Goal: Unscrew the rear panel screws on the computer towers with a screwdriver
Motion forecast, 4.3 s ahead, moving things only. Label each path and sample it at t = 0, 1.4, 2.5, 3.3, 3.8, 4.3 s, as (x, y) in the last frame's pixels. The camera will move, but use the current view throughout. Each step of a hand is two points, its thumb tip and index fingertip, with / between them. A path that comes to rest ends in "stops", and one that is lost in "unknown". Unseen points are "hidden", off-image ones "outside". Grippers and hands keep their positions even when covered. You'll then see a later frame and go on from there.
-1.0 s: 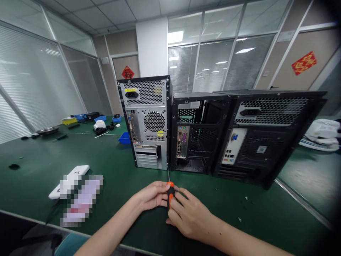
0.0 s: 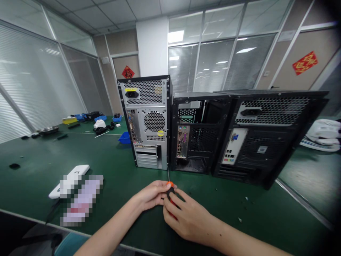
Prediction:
left hand: (171, 186)/(176, 187) (172, 185)/(175, 187) (172, 184)/(174, 186) (173, 183)/(172, 186) (172, 181)/(173, 187) (171, 179)/(173, 187)
right hand: (169, 218)/(165, 210) (168, 220)/(163, 211) (169, 219)/(161, 207) (166, 227)/(158, 217) (166, 224)/(161, 215) (167, 221)/(163, 215)

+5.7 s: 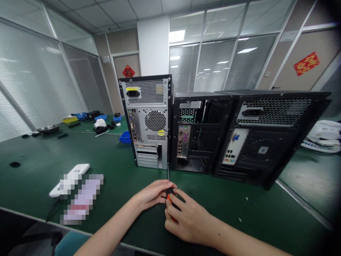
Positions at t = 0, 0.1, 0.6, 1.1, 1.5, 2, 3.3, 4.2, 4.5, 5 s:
left hand: (174, 183)/(176, 187) (173, 182)/(177, 187) (172, 188)/(177, 186) (172, 188)/(178, 186) (172, 187)/(177, 185) (172, 187)/(177, 185) (172, 186)/(177, 185) (172, 185)/(171, 185) (172, 184)/(168, 184) (174, 185)/(168, 184)
right hand: (169, 218)/(170, 220) (169, 217)/(171, 220) (169, 216)/(170, 218) (168, 217)/(171, 220) (169, 216)/(172, 219) (170, 213)/(173, 217) (169, 215)/(172, 214) (168, 228)/(160, 221) (168, 227)/(157, 217) (167, 229)/(155, 217)

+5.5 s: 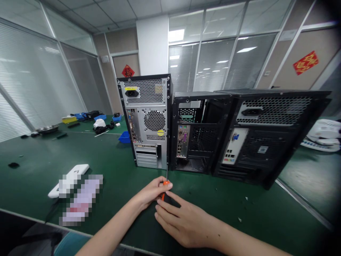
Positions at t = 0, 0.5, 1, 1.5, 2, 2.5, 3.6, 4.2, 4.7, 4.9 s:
left hand: (173, 184)/(169, 185) (172, 182)/(169, 187) (171, 179)/(170, 186) (170, 178)/(170, 186) (170, 177)/(171, 185) (166, 176)/(173, 184) (169, 187)/(176, 186) stops
right hand: (167, 227)/(157, 217) (167, 228)/(157, 216) (167, 226)/(157, 215) (168, 225)/(159, 215) (169, 224)/(159, 212) (170, 222)/(162, 213) (168, 219)/(170, 217) (168, 218)/(172, 218) (167, 217)/(171, 215) (167, 221)/(164, 214)

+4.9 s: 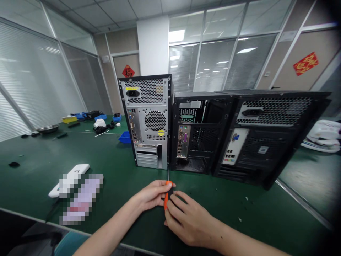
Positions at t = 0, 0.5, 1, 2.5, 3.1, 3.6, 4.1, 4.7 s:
left hand: (172, 185)/(175, 186) (173, 185)/(174, 187) (175, 184)/(174, 186) (169, 178)/(175, 185) (169, 179)/(175, 185) (170, 181)/(176, 185) (170, 184)/(177, 186) (170, 188)/(177, 185)
right hand: (168, 221)/(165, 214) (168, 225)/(162, 215) (167, 226)/(161, 217) (167, 222)/(161, 214) (170, 219)/(165, 214) (170, 219)/(167, 216) (170, 217)/(169, 217) (169, 216)/(171, 219)

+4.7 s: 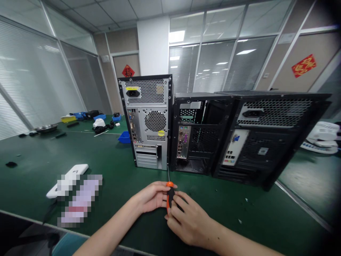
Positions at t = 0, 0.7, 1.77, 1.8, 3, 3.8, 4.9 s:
orange and black screwdriver: (170, 191) (170, 190) (168, 189) (168, 189) (167, 189) (170, 192) (196, 160)
left hand: (170, 189)/(177, 186) (171, 190)/(176, 185) (169, 188)/(175, 185) (169, 188)/(174, 185) (170, 187)/(173, 185) (171, 186)/(171, 186) (162, 161)/(161, 141)
right hand: (169, 218)/(171, 221) (170, 217)/(166, 211) (170, 221)/(163, 213) (170, 221)/(163, 213) (170, 220)/(162, 212) (170, 218)/(161, 211) (174, 163)/(169, 160)

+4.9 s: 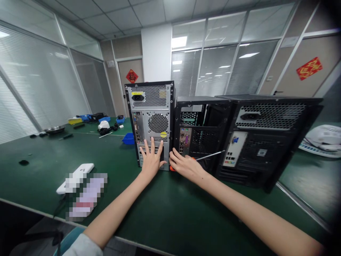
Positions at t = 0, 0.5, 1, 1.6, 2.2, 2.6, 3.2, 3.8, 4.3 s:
computer tower with silver rear panel and yellow stickers: (152, 127) (152, 127) (152, 127) (152, 127) (152, 127) (152, 126) (154, 124) (155, 121) (155, 119)

